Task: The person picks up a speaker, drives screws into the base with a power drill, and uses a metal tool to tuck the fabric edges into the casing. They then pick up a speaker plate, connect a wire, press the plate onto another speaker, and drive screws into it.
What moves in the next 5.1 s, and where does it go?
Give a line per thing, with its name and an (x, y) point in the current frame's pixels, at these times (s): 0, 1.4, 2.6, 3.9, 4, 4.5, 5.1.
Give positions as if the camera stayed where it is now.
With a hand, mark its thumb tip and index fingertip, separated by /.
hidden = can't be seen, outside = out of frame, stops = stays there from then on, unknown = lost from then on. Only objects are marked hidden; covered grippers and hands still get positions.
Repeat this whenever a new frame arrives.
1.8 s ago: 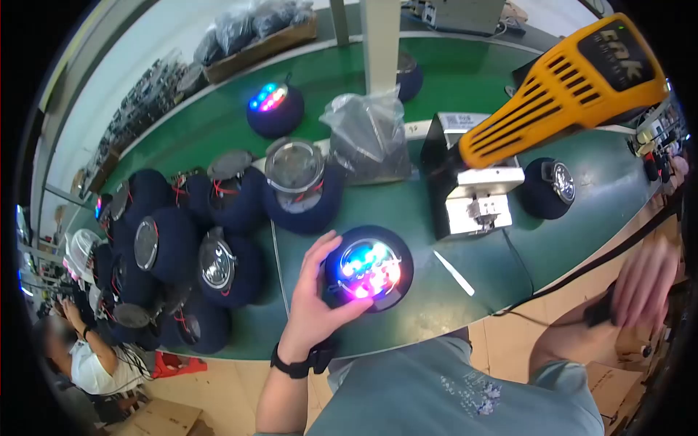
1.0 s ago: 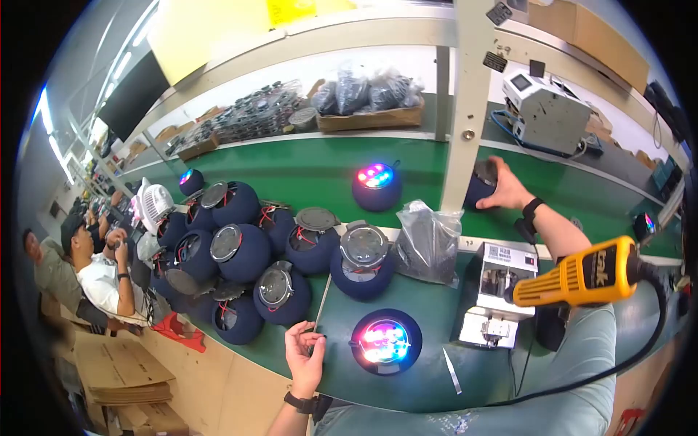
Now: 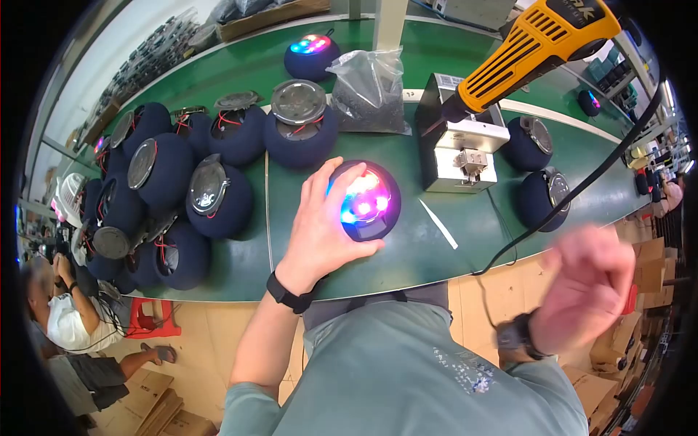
navy round speaker with colored lights: (363, 202) (370, 232) (369, 231) (381, 248) (383, 251) (380, 245) (377, 244)
yellow electric screwdriver: (523, 54) (445, 206) (499, 75) (442, 192) (441, 194) (461, 239) (462, 234)
left hand: (375, 248)/(362, 167) (371, 274)/(364, 202) (379, 268)/(351, 187) (383, 292)/(377, 214) (381, 293)/(385, 226) (377, 282)/(391, 246) (376, 282)/(388, 237)
right hand: (585, 304)/(601, 232) (436, 245)/(411, 154) (546, 53)/(488, 36) (521, 167)/(443, 155) (506, 179)/(447, 160) (475, 310)/(469, 243) (563, 265)/(519, 205)

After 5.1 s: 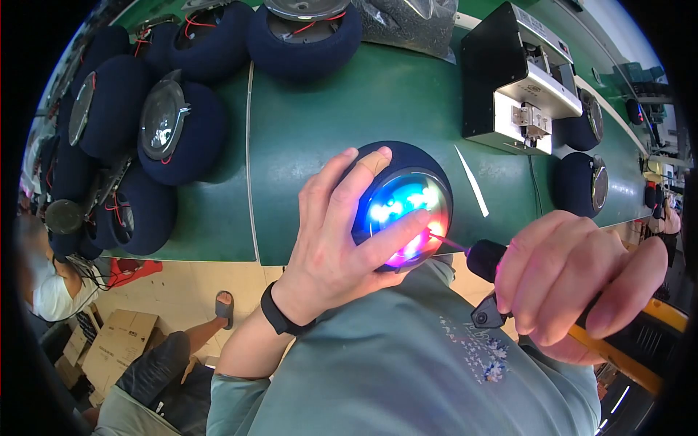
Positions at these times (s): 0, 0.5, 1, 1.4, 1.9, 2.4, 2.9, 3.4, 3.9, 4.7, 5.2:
navy round speaker with colored lights: (400, 205) (399, 197) (405, 199) (395, 212) (391, 210) (392, 199) (390, 195) (395, 198) (400, 202) (415, 211) (415, 213)
yellow electric screwdriver: (594, 311) (634, 81) (622, 69) stops
flat metal tweezers: (472, 182) (472, 182) (472, 182) (472, 182) (472, 182) (466, 175) (462, 171) (471, 294) (447, 306) (463, 315) (458, 318)
left hand: (392, 256)/(430, 213) (410, 259)/(377, 118) (415, 254)/(397, 122) (386, 192)/(371, 135) (379, 219)/(376, 148) (406, 241)/(373, 143) (423, 252)/(344, 130) (421, 255)/(348, 147) (424, 252)/(354, 149) (437, 249)/(375, 159) (437, 253)/(375, 160)

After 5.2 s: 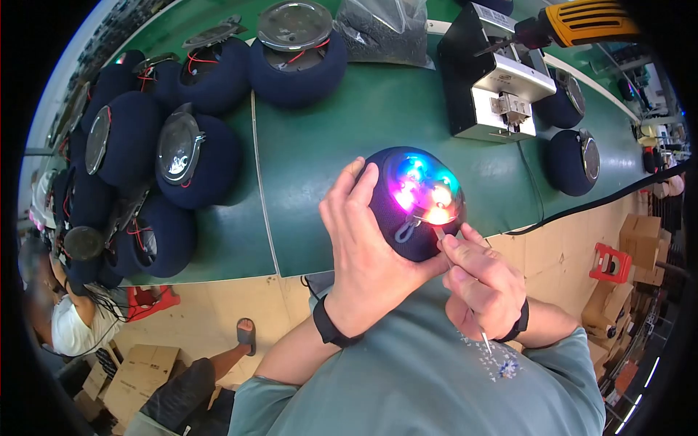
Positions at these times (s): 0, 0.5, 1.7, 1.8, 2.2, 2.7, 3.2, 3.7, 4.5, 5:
navy round speaker with colored lights: (414, 204) (395, 194) (386, 206) (386, 207) (389, 205) (381, 205) (376, 205) (385, 192) (387, 182) (391, 181)
yellow electric screwdriver: (583, 22) (583, 22) (583, 22) (583, 22) (583, 22) (583, 22) (583, 22) (583, 22) (583, 22) (506, 67)
flat metal tweezers: (465, 286) (468, 197) (464, 258) (462, 258) (459, 258) (466, 249) (467, 247) (442, 280) (472, 164) (472, 164)
left hand: (442, 241)/(372, 161) (408, 251)/(367, 136) (398, 263)/(387, 211) (396, 265)/(386, 212) (398, 263)/(375, 217) (392, 258)/(363, 206) (386, 249)/(369, 209) (388, 250)/(344, 166) (403, 233)/(378, 144) (405, 231)/(372, 137)
right hand: (461, 265)/(458, 270) (453, 206)/(449, 184) (425, 221)/(421, 204) (425, 221)/(421, 200) (424, 220)/(422, 200) (421, 212)/(423, 197) (417, 213)/(419, 200) (421, 238)/(415, 228) (573, 103)/(585, 95) (643, 153)/(631, 112)

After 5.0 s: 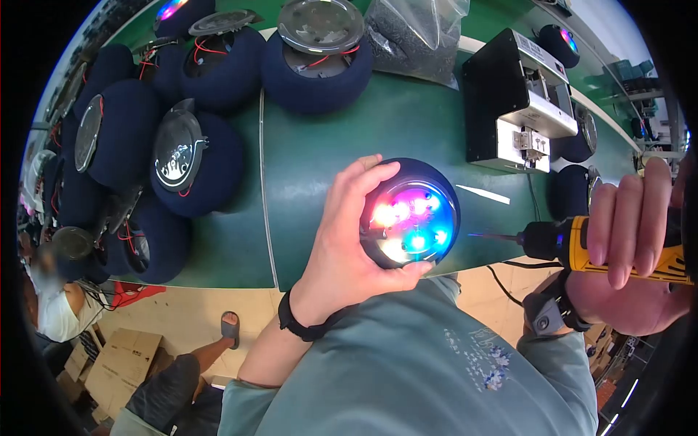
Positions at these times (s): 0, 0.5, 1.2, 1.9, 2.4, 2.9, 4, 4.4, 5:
navy round speaker with colored lights: (410, 215) (410, 214) (416, 214) (416, 211) (423, 209) (418, 210) (396, 205) outside outside
yellow electric screwdriver: (616, 246) (591, 272) (560, 281) (566, 289) (553, 325) (630, 215) (633, 85) stops
navy round speaker body: (120, 134) (120, 134) (120, 134) (120, 134) (120, 134) (120, 134) (120, 134) (120, 134) (127, 117)
left hand: (416, 264)/(397, 167) (416, 263)/(396, 169) (418, 263)/(400, 174) (415, 259)/(400, 174) (406, 259)/(396, 176) (416, 269)/(390, 166) (335, 241)/(327, 227) (353, 239)/(345, 235) (111, 193)/(111, 77)
right hand: (661, 280)/(665, 240) (635, 351)/(669, 265) (537, 411)/(586, 229) outside/(610, 296) (484, 422)/(479, 367) unknown

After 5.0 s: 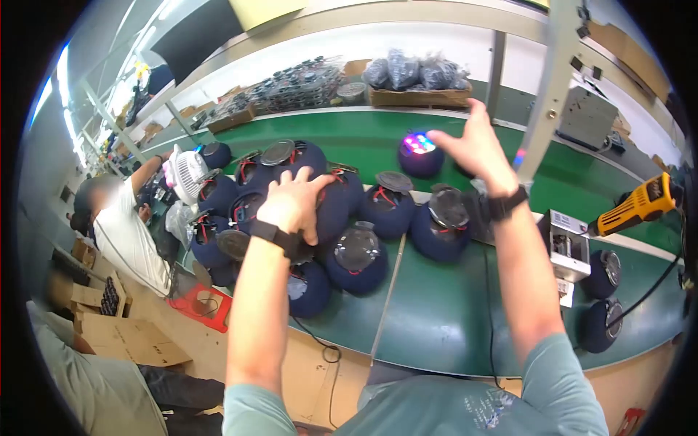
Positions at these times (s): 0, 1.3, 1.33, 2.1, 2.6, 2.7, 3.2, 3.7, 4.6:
navy round speaker body: (325, 207) (463, 323) (464, 324) (459, 333) (457, 328) (451, 325) (459, 329) (461, 332) (455, 329)
round smoky plastic speaker plate: hidden (460, 343) (461, 344) (459, 359) (494, 349) (493, 350) (493, 347) (492, 338) (470, 351)
left hand: (303, 243)/(328, 178) (453, 351)/(436, 301) (453, 345)/(434, 297) (473, 326)/(505, 293) (434, 360)/(450, 338) (447, 364)/(453, 340) (468, 336)/(475, 323) (448, 335)/(449, 333) (438, 344)/(437, 329)
right hand: (431, 134)/(471, 100) (474, 337)/(481, 308) (475, 337)/(481, 310) (454, 372)/(478, 319) (483, 373)/(511, 315) (485, 367)/(511, 315) (479, 373)/(507, 314) (490, 357)/(506, 300) (472, 364)/(473, 325)

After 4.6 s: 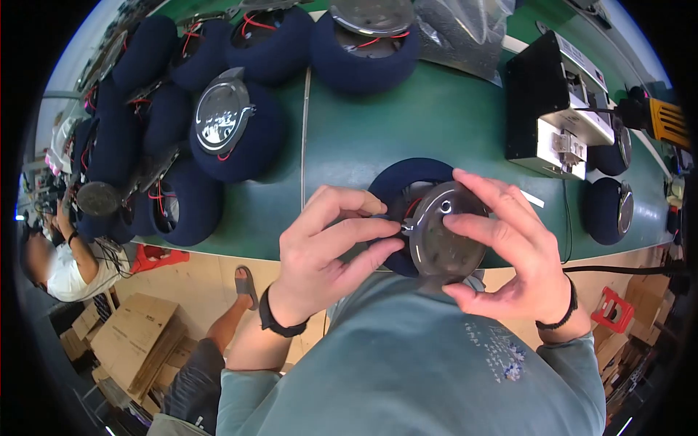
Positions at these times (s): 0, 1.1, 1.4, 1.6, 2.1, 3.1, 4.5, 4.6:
yellow electric screwdriver: (665, 121) (665, 121) (665, 121) (665, 121) (665, 121) (657, 167) (644, 173) (643, 181)
navy round speaker body: (420, 216) (406, 217) (405, 217) (413, 215) (422, 208) (424, 204) (454, 203) (456, 203)
round smoky plastic speaker plate: (447, 232) (430, 228) (427, 226) (427, 224) (429, 227) (432, 224) (459, 219) (461, 219)
left hand: (394, 248)/(388, 225) (377, 244)/(372, 226) (387, 256)/(375, 213) (427, 279)/(419, 173) (430, 274)/(433, 181) (426, 272)/(434, 184) unknown
right hand: (458, 283)/(456, 220) (458, 277)/(422, 227) (445, 286)/(424, 227) (446, 283)/(430, 200) (456, 274)/(441, 175) unknown

